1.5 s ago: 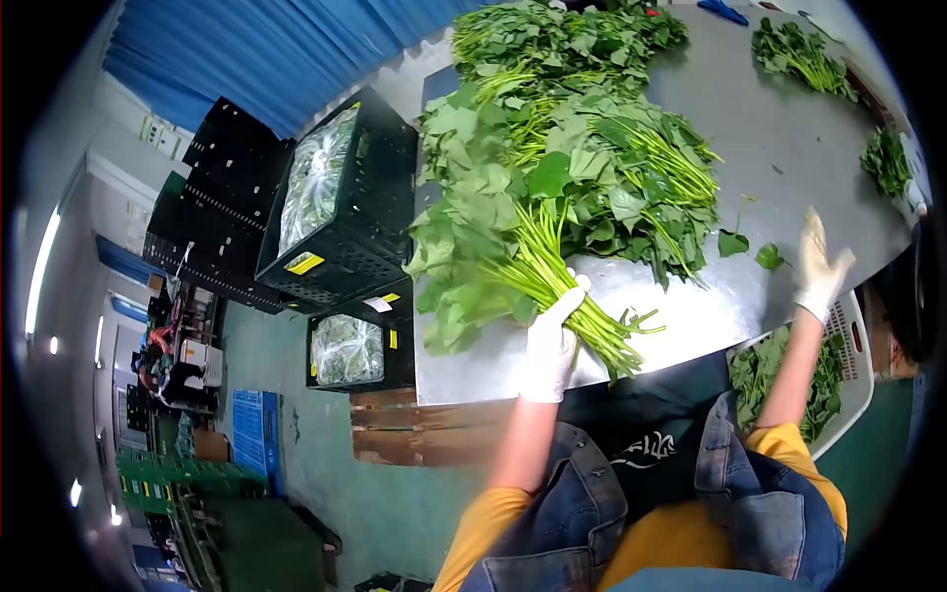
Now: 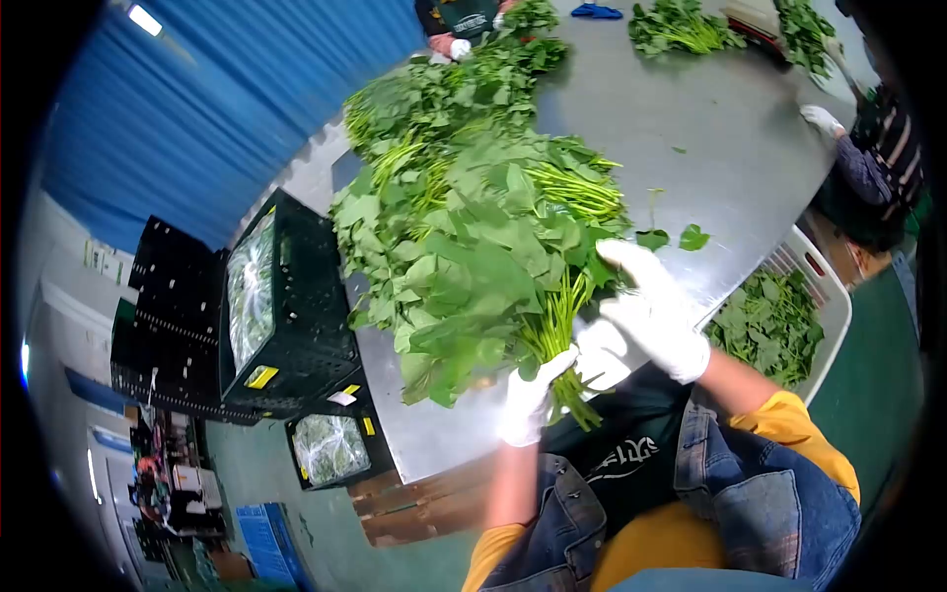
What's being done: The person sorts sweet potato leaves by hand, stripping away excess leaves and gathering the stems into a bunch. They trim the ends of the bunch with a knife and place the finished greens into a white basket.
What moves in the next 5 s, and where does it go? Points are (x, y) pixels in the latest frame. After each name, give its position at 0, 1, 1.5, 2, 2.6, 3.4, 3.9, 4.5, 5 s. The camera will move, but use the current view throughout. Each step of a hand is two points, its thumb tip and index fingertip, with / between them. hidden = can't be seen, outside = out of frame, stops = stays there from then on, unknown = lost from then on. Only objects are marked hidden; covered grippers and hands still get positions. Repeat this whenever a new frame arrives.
thick bunch of sweet potato greens: (511, 303) (497, 311) (469, 327) (393, 409) (442, 502) (662, 358) (711, 359) (720, 336) (497, 288)
curved knife with wooden handle: hidden hidden hidden hidden (448, 378) (727, 321) (741, 307) (768, 353) (553, 342)
left hand: (572, 356)/(568, 341) (566, 349)/(555, 328) (532, 343)/(521, 331) (459, 404)/(461, 367) (439, 468)/(435, 458) (685, 315)/(686, 317) (735, 328)/(733, 331) (730, 282)/(724, 274) (443, 264)/(434, 266)
right hand: (611, 313)/(604, 261) (641, 265)/(635, 226) (548, 382)/(534, 375) (494, 435)/(488, 436) (461, 396)/(461, 369) (726, 333)/(734, 319) (750, 326)/(755, 319) (763, 356)/(768, 348) (572, 355)/(549, 338)

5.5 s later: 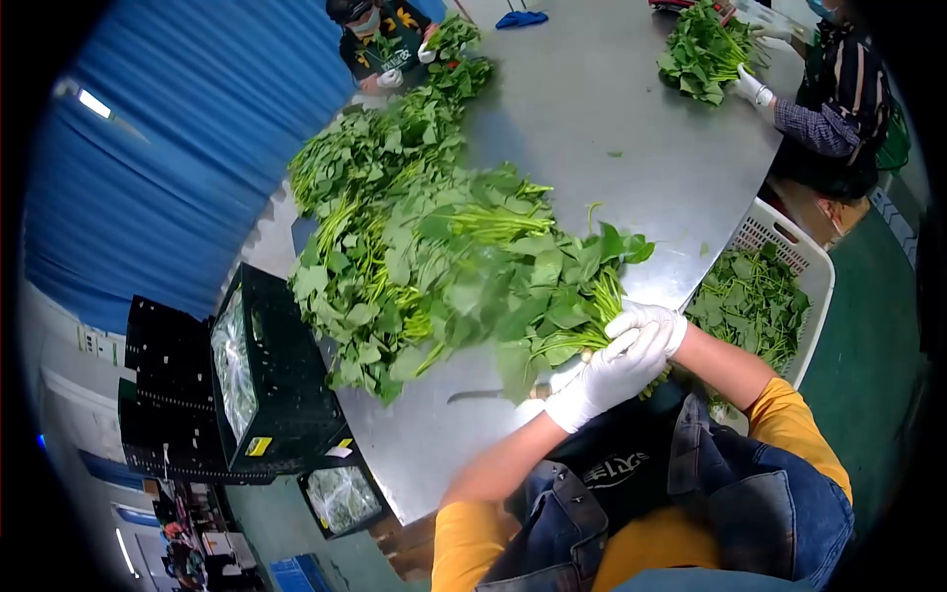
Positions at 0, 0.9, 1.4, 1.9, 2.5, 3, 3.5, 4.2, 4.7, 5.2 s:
thick bunch of sweet potato greens: (570, 296) (649, 115) (644, 121) stops
curved knife with wooden handle: (511, 394) (513, 383) (493, 386) (440, 415) stops
loose bunch of sweet potato stems: hidden hidden hidden (511, 299) (539, 290) (502, 315) (446, 353) (418, 417) (443, 405) (438, 410)
handful of leafy sweet potato stems: hidden hidden hidden hidden hidden hidden (472, 245) (484, 229) (469, 252) (460, 231)
left hand: (651, 360)/(660, 341) (560, 402)/(528, 388) (536, 403)/(533, 385) (482, 431)/(477, 413) (517, 395)/(515, 379) (517, 350)/(520, 338) (492, 354)/(498, 341) (451, 400)/(446, 385) (471, 384)/(466, 368) (461, 390)/(465, 376)
right hand: (598, 323)/(582, 326) (647, 146)/(664, 101) (603, 288)/(598, 269) (526, 305)/(536, 296) (569, 345)/(570, 361) (542, 373)/(535, 377) (652, 299)/(637, 280) (535, 244)/(527, 232) (527, 275)/(524, 273) (530, 267)/(511, 262)

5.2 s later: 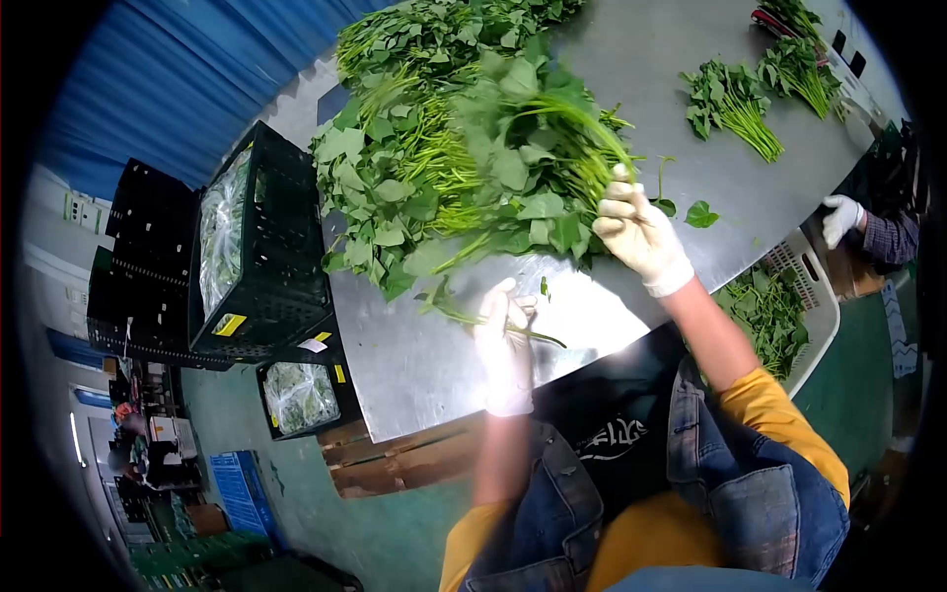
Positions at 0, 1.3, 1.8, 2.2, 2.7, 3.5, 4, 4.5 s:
loose bunch of sweet potato stems: (471, 315) (443, 271) (507, 238) (463, 256) (468, 243) (454, 293) (462, 271) (468, 266)
handful of leafy sweet potato stems: (550, 126) (606, 170) (606, 170) (606, 170) (606, 170) hidden hidden hidden
left hand: (504, 297)/(511, 284) (490, 287)/(490, 277) (554, 282)/(563, 265) (522, 274)/(520, 262) (520, 271)/(510, 256) (513, 284)/(520, 271) (514, 265)/(518, 260) (541, 292)/(535, 288)
right hand: (639, 181)/(620, 169) (621, 302)/(611, 295) (596, 312)/(589, 318) (669, 282)/(662, 282) (633, 217)/(645, 217) (635, 200)/(644, 202) (573, 302)/(574, 286) (545, 266)/(534, 264)

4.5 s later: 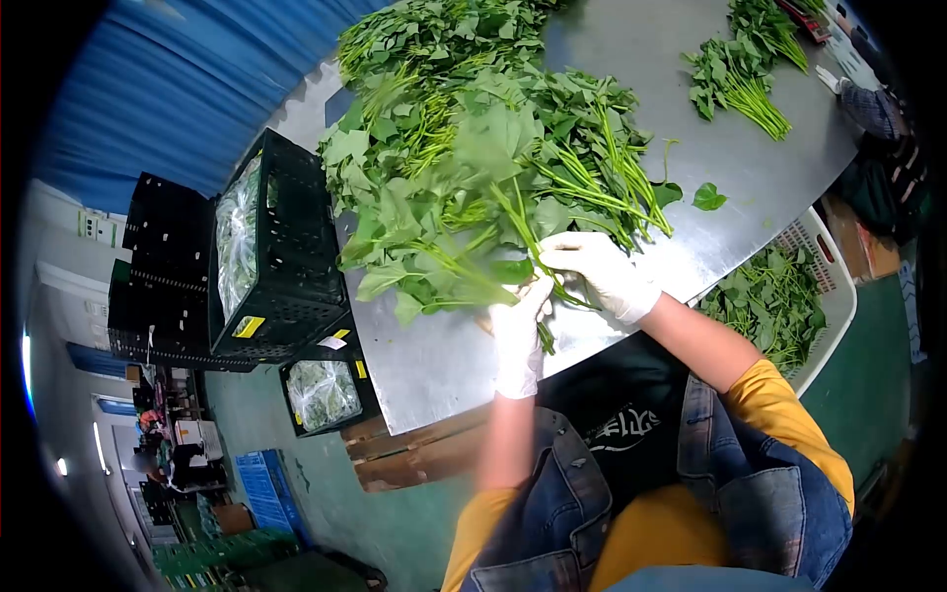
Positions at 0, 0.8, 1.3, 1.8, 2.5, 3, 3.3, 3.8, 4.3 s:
loose bunch of sweet potato stems: (471, 259) (515, 231) (478, 223) (426, 268) (445, 268) (467, 260) (507, 235) (463, 250) (446, 258)
left hand: (544, 282)/(539, 278) (561, 253)/(566, 250) (534, 250)/(541, 241) (469, 270)/(478, 262) (505, 261)/(511, 246) (519, 247)/(521, 244) (562, 258)/(563, 251) (528, 253)/(532, 256) (494, 259)/(501, 254)
right hand: (546, 256)/(536, 254) (596, 262)/(585, 260) (724, 298)/(716, 282) (711, 233)/(717, 236) (635, 259)/(625, 256) (625, 321)/(618, 299) (593, 316)/(565, 285) (650, 263)/(643, 255) (767, 247)/(733, 224)

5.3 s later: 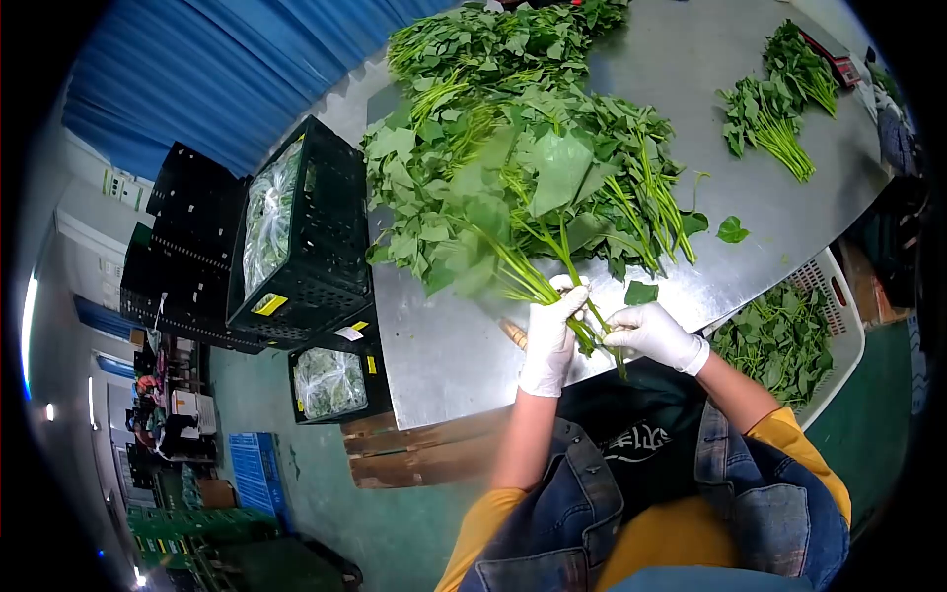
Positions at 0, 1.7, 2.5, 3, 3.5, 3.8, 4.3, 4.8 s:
loose bunch of sweet potato stems: (521, 259) (473, 279) (497, 268) (513, 237) (490, 248) (548, 235) (457, 261) (462, 262)
left hand: (587, 289)/(582, 278) (536, 264)/(537, 255) (543, 262)/(548, 254) (570, 247)/(572, 236) (555, 264)/(557, 260) (606, 276)/(606, 261) (503, 262)/(498, 254) (527, 286)/(522, 273)
right hand: (607, 343)/(607, 342) (773, 236)/(761, 217) (678, 252)/(659, 242) (639, 304)/(629, 284) (812, 242)/(776, 208) (610, 298)/(606, 247) (834, 253)/(804, 228) (653, 270)/(658, 263)

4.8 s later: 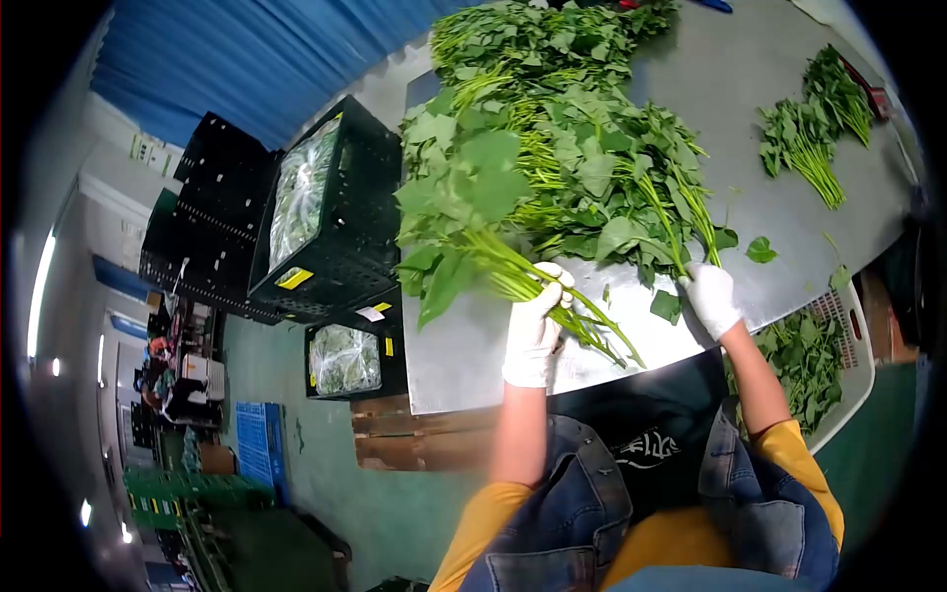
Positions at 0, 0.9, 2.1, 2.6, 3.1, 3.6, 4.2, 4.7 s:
loose bunch of sweet potato stems: (496, 255) (536, 242) (537, 238) (541, 244) (578, 249) (584, 238) (609, 228) (602, 237)
left hand: (558, 285)/(554, 271) (592, 264)/(587, 252) (590, 247)/(581, 243) (592, 267)/(602, 265) (630, 286)/(636, 291) (625, 285)/(618, 265) (624, 285)/(628, 273) (633, 272)/(629, 255)
right hand: (680, 281)/(686, 275) (679, 291)/(659, 293) (862, 318)/(829, 239) (656, 300)/(647, 301) (660, 282)/(655, 271) (632, 257)/(656, 260) (658, 240)/(645, 245) (651, 241)/(653, 242)

